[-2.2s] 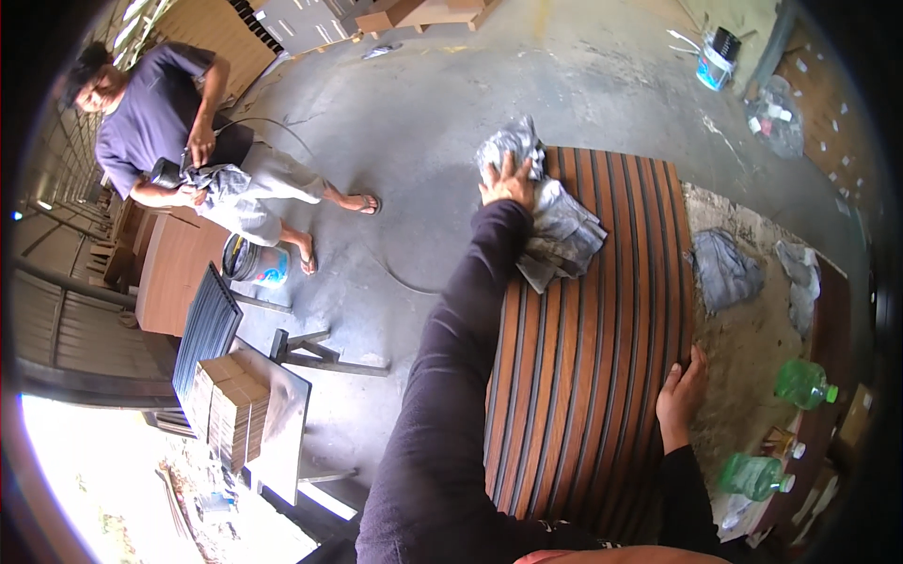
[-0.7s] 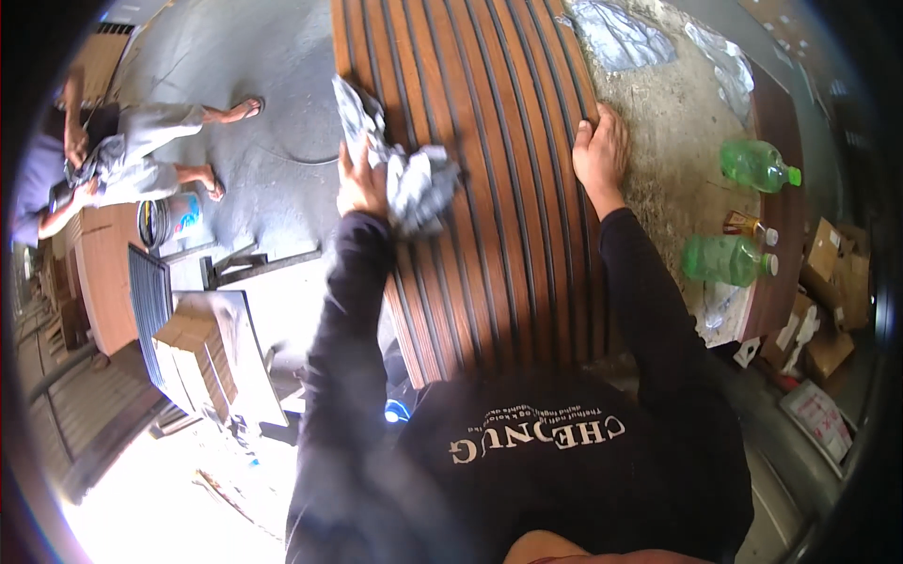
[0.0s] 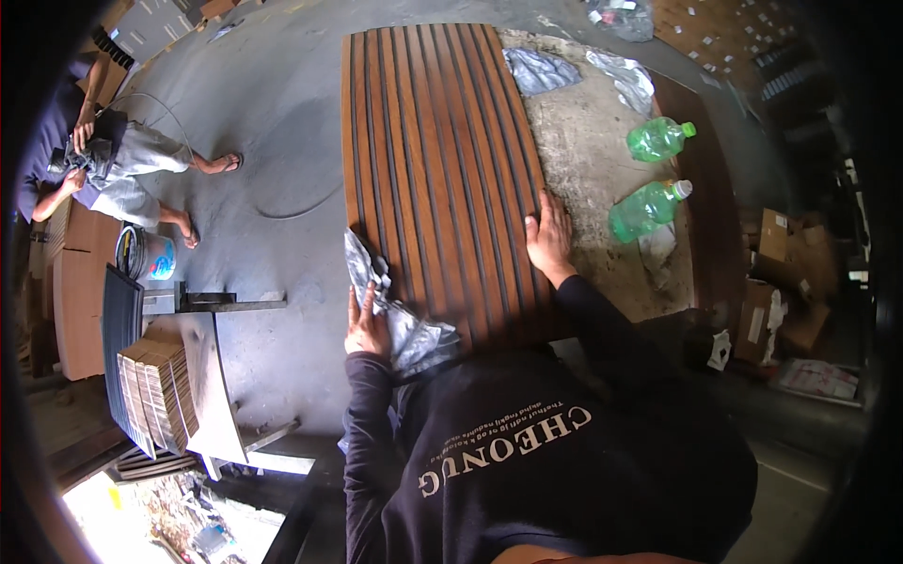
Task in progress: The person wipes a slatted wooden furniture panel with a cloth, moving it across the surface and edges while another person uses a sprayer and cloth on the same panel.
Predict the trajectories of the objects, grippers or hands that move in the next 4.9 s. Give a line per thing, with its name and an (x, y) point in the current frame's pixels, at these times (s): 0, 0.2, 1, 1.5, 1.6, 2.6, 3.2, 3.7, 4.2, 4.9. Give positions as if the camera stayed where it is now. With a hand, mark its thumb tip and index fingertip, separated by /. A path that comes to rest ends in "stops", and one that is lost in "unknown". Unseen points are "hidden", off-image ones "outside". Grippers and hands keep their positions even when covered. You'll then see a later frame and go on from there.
gray-white wiping cloth: (398, 321) (393, 295) (554, 283) (581, 307) (574, 297) (509, 247) (485, 233) (484, 311) (469, 303) (474, 278)
left hand: (378, 315)/(369, 284) (352, 274)/(344, 247) (561, 321)/(500, 266) (574, 325)/(557, 282) (554, 325)/(545, 307) (486, 296)/(482, 277) (508, 342)/(504, 337) (460, 345)/(457, 288) (503, 323)/(486, 289) (501, 305)/(496, 269)
right hand: (530, 217)/(545, 192) (528, 217)/(544, 191) (578, 241)/(535, 245) (581, 259)/(552, 259) (586, 237)/(558, 247) (531, 294)/(514, 266) (488, 306)/(465, 252) (529, 353)/(483, 296) (503, 157)/(521, 133) (513, 168)/(522, 140)

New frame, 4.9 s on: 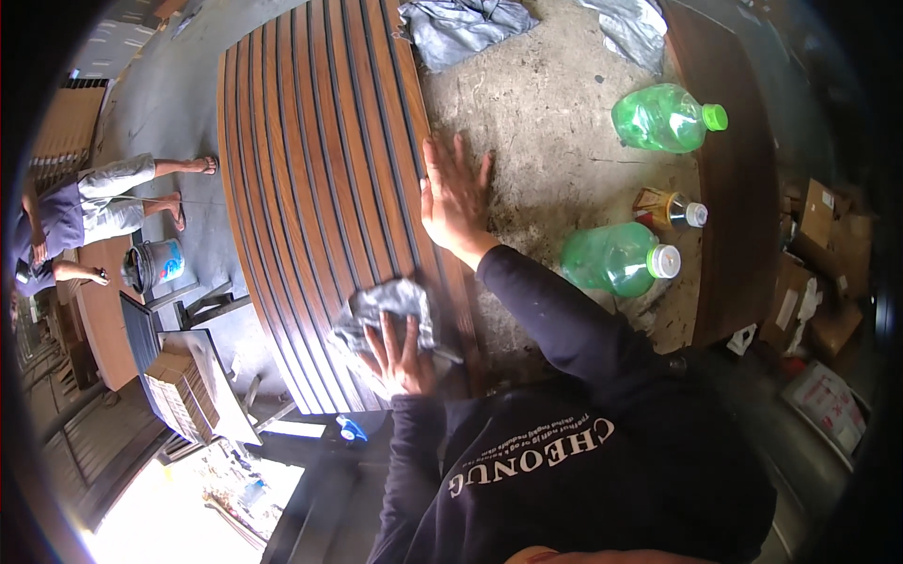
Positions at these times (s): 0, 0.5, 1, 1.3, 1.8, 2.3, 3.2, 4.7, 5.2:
gray-white wiping cloth: (388, 329) (388, 334) (383, 273) (434, 355) (429, 362) (380, 153) (418, 49) (337, 14) (368, 300)
blue-gray rag: (463, 27) (463, 27) (463, 27) (463, 27) (463, 27) (463, 27) (531, 19) (541, 27) (541, 27)
left hand: (423, 353)/(413, 315) (420, 357)/(411, 325) (421, 286)/(413, 254) (465, 375)/(465, 346) (464, 380)/(457, 351) (413, 162)/(406, 133) (460, 48)/(446, 36) outside (398, 320)/(387, 286)
right hand: (426, 184)/(434, 140) (422, 178)/(431, 135) (417, 173)/(426, 132) (423, 170)/(432, 129) (431, 181)/(431, 147) (435, 204)/(458, 145) (421, 212)/(437, 165) (422, 223)/(433, 180) (434, 191)/(443, 154)

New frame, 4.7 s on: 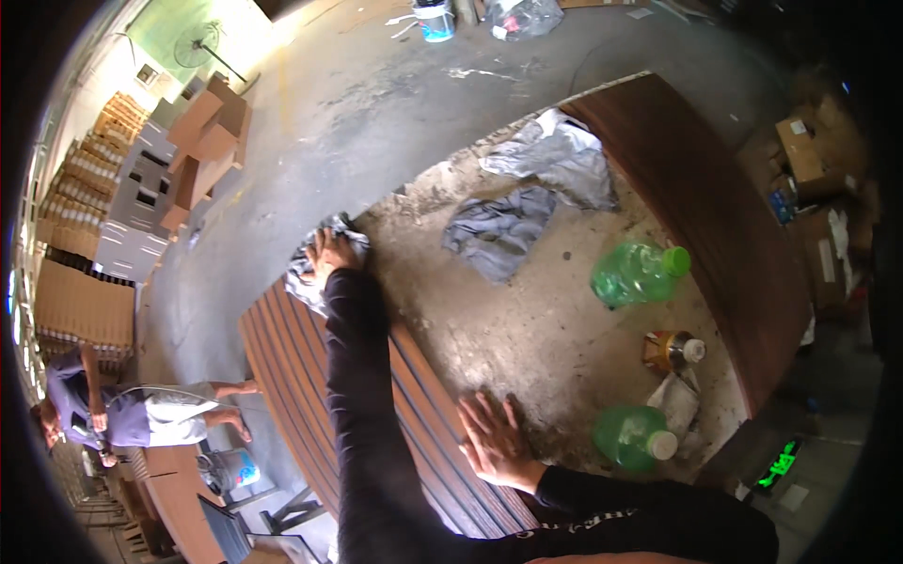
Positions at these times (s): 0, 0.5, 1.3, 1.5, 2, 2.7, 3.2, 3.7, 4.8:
gray-white wiping cloth: (325, 258) (441, 505) (435, 555) (412, 555) outside (470, 503) (456, 505) (449, 492) (443, 498)
slatted wooden panel: (360, 409) (360, 409) (406, 458) (394, 475) (381, 534) (376, 450) (373, 462) (365, 459) (365, 449)
left hand: (343, 233)/(330, 222) (472, 513)/(454, 491) (467, 549)/(437, 543) (429, 542)/(403, 541) outside (388, 528)/(392, 524) (376, 514)/(380, 515) (374, 523)/(378, 528) (368, 510)/(373, 513)
right hand: (465, 445)/(463, 407) (466, 415)/(462, 383) (463, 401)/(462, 361) (457, 405)/(457, 363) (470, 415)/(469, 368) (438, 521)/(422, 493) (439, 513)/(436, 506) (425, 496)/(430, 493) (419, 495)/(421, 494)

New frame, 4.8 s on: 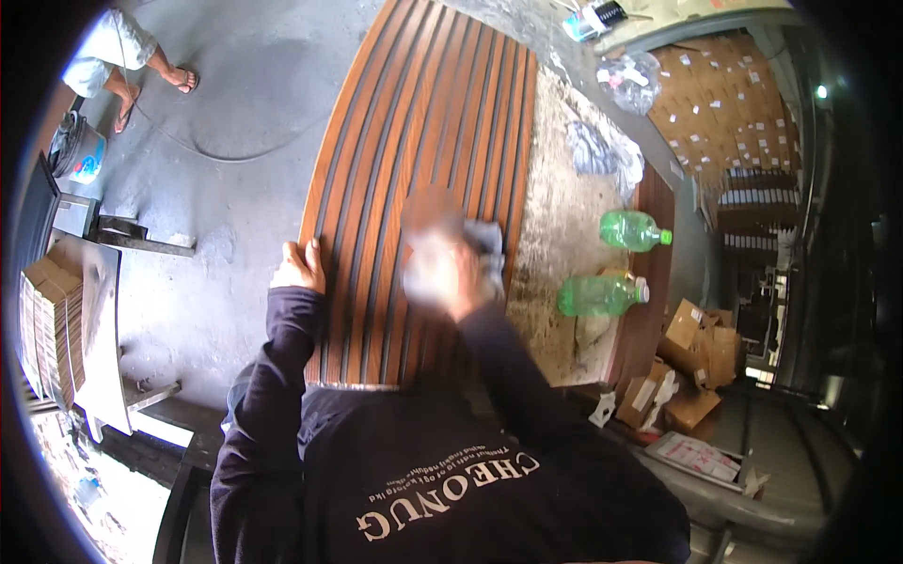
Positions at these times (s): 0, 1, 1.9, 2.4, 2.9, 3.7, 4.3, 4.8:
gray-white wiping cloth: (457, 261) (463, 259) (454, 285) (454, 327) (452, 347) (452, 353) (453, 308) (457, 338)
slatted wooden panel: (427, 166) (428, 170) (425, 168) (432, 179) (423, 184) (424, 185) (425, 192) (426, 199)
left hand: (312, 240)/(298, 252) (317, 237)/(302, 247) (315, 237)/(299, 244) (314, 271)/(298, 264) (309, 298)/(297, 294) (306, 300)/(292, 291) (302, 293)/(289, 302) (295, 289)/(283, 298)
right hand: (424, 247)/(431, 246) (425, 253)/(431, 242) (417, 284)/(425, 286) (413, 333)/(421, 334) (410, 353)/(419, 353) (413, 348)/(419, 351) (408, 335)/(417, 306) (402, 357)/(407, 342)

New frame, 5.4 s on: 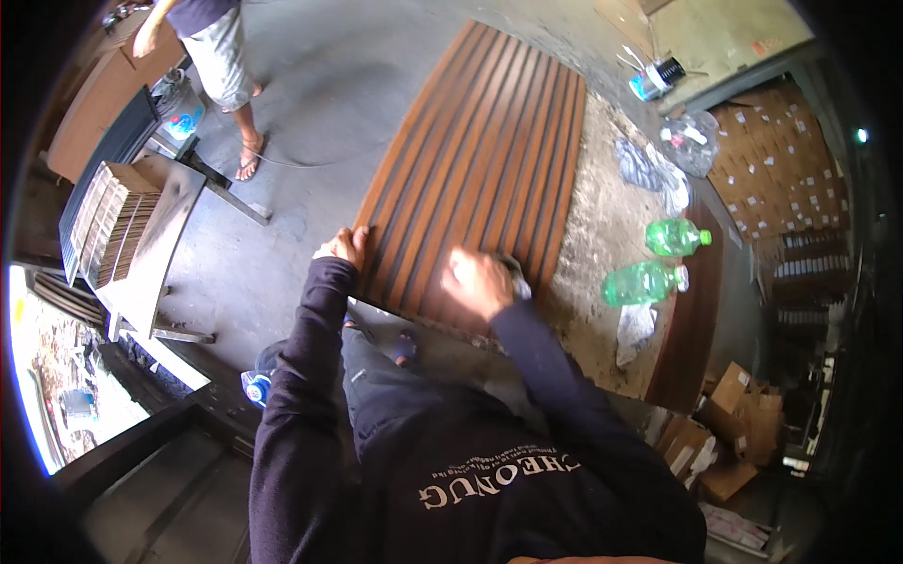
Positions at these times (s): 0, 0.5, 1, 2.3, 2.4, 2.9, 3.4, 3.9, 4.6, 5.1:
gray-white wiping cloth: (506, 274) (491, 292) (499, 275) (523, 275) (536, 232) (520, 239) (516, 280) (499, 311) (509, 306) (500, 311)
slatted wooden panel: (483, 172) (481, 158) (483, 148) (483, 164) (482, 164) (477, 162) (477, 167) (473, 179) stops
left hand: (363, 228)/(351, 239) (365, 232)/(356, 242) (363, 231)/(353, 239) (373, 236)/(359, 244) (368, 233)/(353, 237) (362, 247)/(351, 246) (365, 241)/(354, 242) (369, 234)/(357, 238) stops
right hand: (449, 273)/(457, 270) (439, 302)/(447, 295) (445, 277)/(452, 275) (460, 260)/(472, 257) (474, 206)/(487, 207) (469, 223)/(479, 232) (461, 264)/(472, 271) (445, 299)/(454, 308) (453, 296)/(464, 298) (445, 321)/(456, 318)

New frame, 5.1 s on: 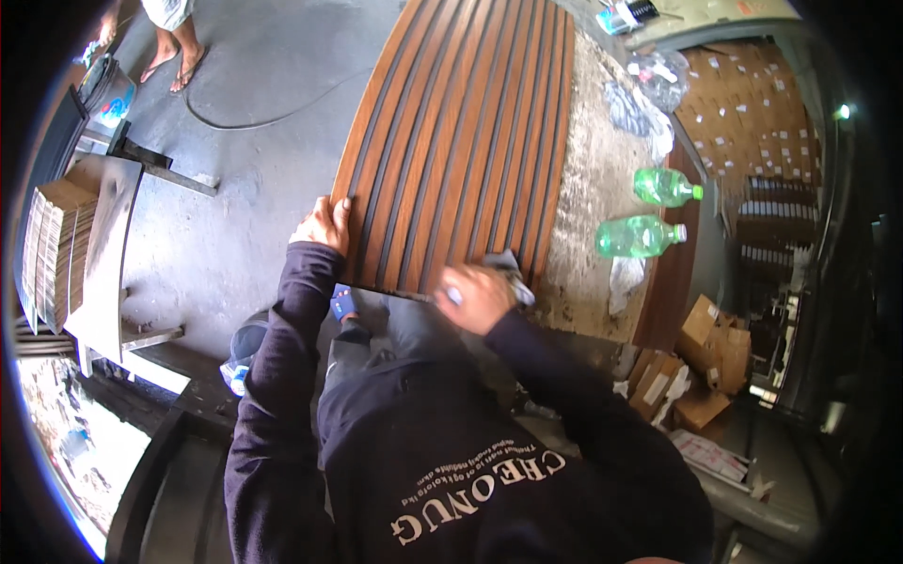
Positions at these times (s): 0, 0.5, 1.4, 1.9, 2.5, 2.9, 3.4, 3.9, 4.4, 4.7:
gray-white wiping cloth: (501, 276) (525, 243) (522, 236) (509, 229) (508, 238) (512, 227) (513, 171) (516, 133) (467, 219) (473, 173)
slatted wooden panel: (463, 134) (462, 133) (462, 128) (463, 122) (468, 121) (465, 112) (458, 124) (452, 130) (462, 102) (468, 102)
right hand: (442, 292)/(454, 288) (456, 224)/(469, 228) (452, 218)/(465, 222) (449, 230)/(458, 226) (436, 226)/(449, 226) (440, 218)/(452, 219) (437, 154)/(448, 151) (443, 112)/(454, 112) (398, 234)/(406, 227) (408, 161)/(416, 161)

